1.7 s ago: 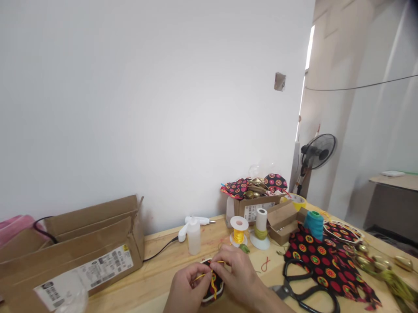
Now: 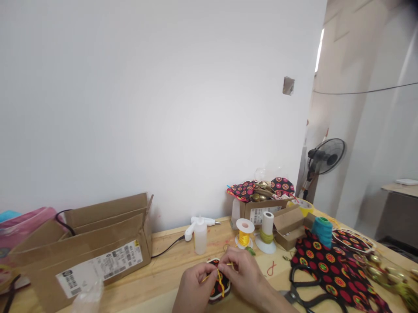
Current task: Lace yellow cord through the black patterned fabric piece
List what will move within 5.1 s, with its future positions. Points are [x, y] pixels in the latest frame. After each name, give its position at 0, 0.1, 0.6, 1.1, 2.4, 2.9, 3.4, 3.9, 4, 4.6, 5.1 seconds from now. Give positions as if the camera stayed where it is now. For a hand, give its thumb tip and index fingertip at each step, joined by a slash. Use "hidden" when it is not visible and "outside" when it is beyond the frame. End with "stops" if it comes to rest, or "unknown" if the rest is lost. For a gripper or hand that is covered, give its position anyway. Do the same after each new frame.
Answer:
right hand: [222, 265]/[220, 270] [222, 265]/[221, 271] [222, 263]/[221, 269] [222, 269]/[220, 271] [222, 266]/[220, 271] [221, 264]/[219, 269] [221, 263]/[220, 269] [221, 264]/[219, 268] [221, 263]/[219, 269] [221, 262]/[220, 268] [219, 267]/[214, 277]

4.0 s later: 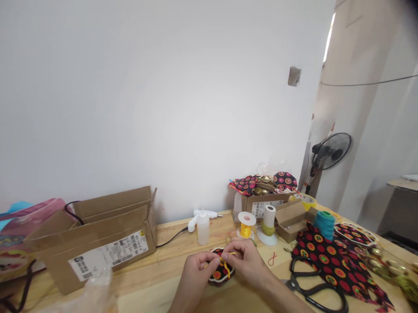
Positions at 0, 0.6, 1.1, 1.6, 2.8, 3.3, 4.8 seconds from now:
left hand: [223, 257]/[225, 261] [222, 258]/[225, 259] [220, 256]/[222, 259] [219, 257]/[223, 265] [220, 257]/[225, 262] [219, 259]/[223, 270] [222, 256]/[222, 265]
right hand: [223, 253]/[221, 258] [223, 252]/[221, 257] [220, 256]/[216, 265] [223, 258]/[218, 265] [222, 258]/[220, 262] [223, 260]/[220, 264] [224, 246]/[230, 257]

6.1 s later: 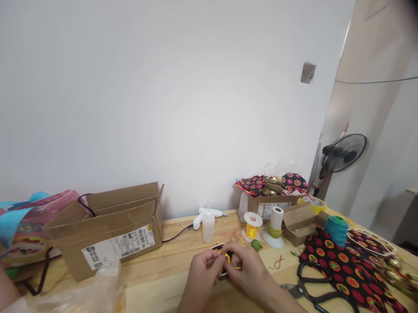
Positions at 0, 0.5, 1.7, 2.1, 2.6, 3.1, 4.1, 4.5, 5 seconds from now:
left hand: [227, 253]/[227, 264] [229, 254]/[229, 258] [225, 250]/[221, 246] [232, 259]/[228, 257] [229, 259]/[227, 256] [226, 258]/[224, 251] [231, 256]/[233, 259] [230, 259]/[233, 261] [232, 256]/[233, 255]
right hand: [227, 260]/[222, 256] [230, 255]/[226, 255] [228, 253]/[225, 256] [234, 260]/[238, 267] [232, 250]/[228, 242] [226, 259]/[223, 261] [230, 254]/[232, 270] [233, 247]/[234, 258] [236, 238]/[237, 250]

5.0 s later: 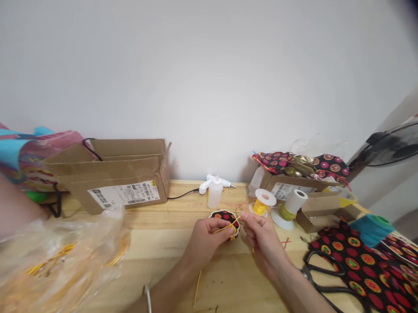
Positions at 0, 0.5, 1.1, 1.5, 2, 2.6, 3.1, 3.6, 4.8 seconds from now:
left hand: [236, 228]/[236, 227] [234, 223]/[237, 227] [233, 224]/[239, 226] [231, 225]/[235, 227] [235, 228]/[239, 228] [236, 228]/[240, 225] [235, 227]/[239, 223] [228, 223]/[232, 224] [231, 227]/[235, 228]
right hand: [243, 212]/[242, 223] [245, 214]/[253, 228] [238, 222]/[235, 222] [235, 224]/[238, 233] [239, 217]/[246, 230] [237, 218]/[241, 230] [237, 218]/[240, 228] [246, 211]/[244, 223] [235, 223]/[234, 234]

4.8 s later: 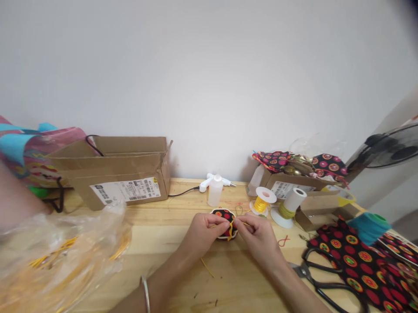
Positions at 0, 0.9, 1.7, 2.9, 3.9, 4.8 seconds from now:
left hand: [231, 223]/[235, 224] [230, 223]/[236, 226] [228, 219]/[234, 224] [228, 223]/[229, 212] [230, 221]/[233, 221] [235, 227]/[237, 223]
right hand: [235, 219]/[234, 231] [232, 223]/[226, 220] [232, 228]/[226, 219] [231, 225]/[226, 228] [247, 209]/[251, 222] [249, 209]/[250, 221]

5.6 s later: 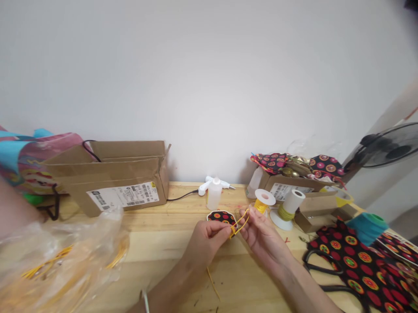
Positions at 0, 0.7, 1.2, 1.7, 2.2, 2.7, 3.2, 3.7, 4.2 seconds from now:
left hand: [233, 228]/[241, 234] [231, 228]/[238, 237] [231, 227]/[236, 233] [235, 230]/[236, 231] [233, 227]/[235, 232] [236, 229]/[238, 233] [235, 231]/[238, 234] [232, 225]/[231, 231] [232, 227]/[232, 232]
right hand: [250, 211]/[249, 212] [249, 210]/[248, 216] [235, 224]/[230, 222] [237, 220]/[235, 225] [235, 221]/[233, 225] [236, 219]/[233, 227] [236, 220]/[236, 230] [239, 215]/[242, 229] [239, 224]/[231, 220]

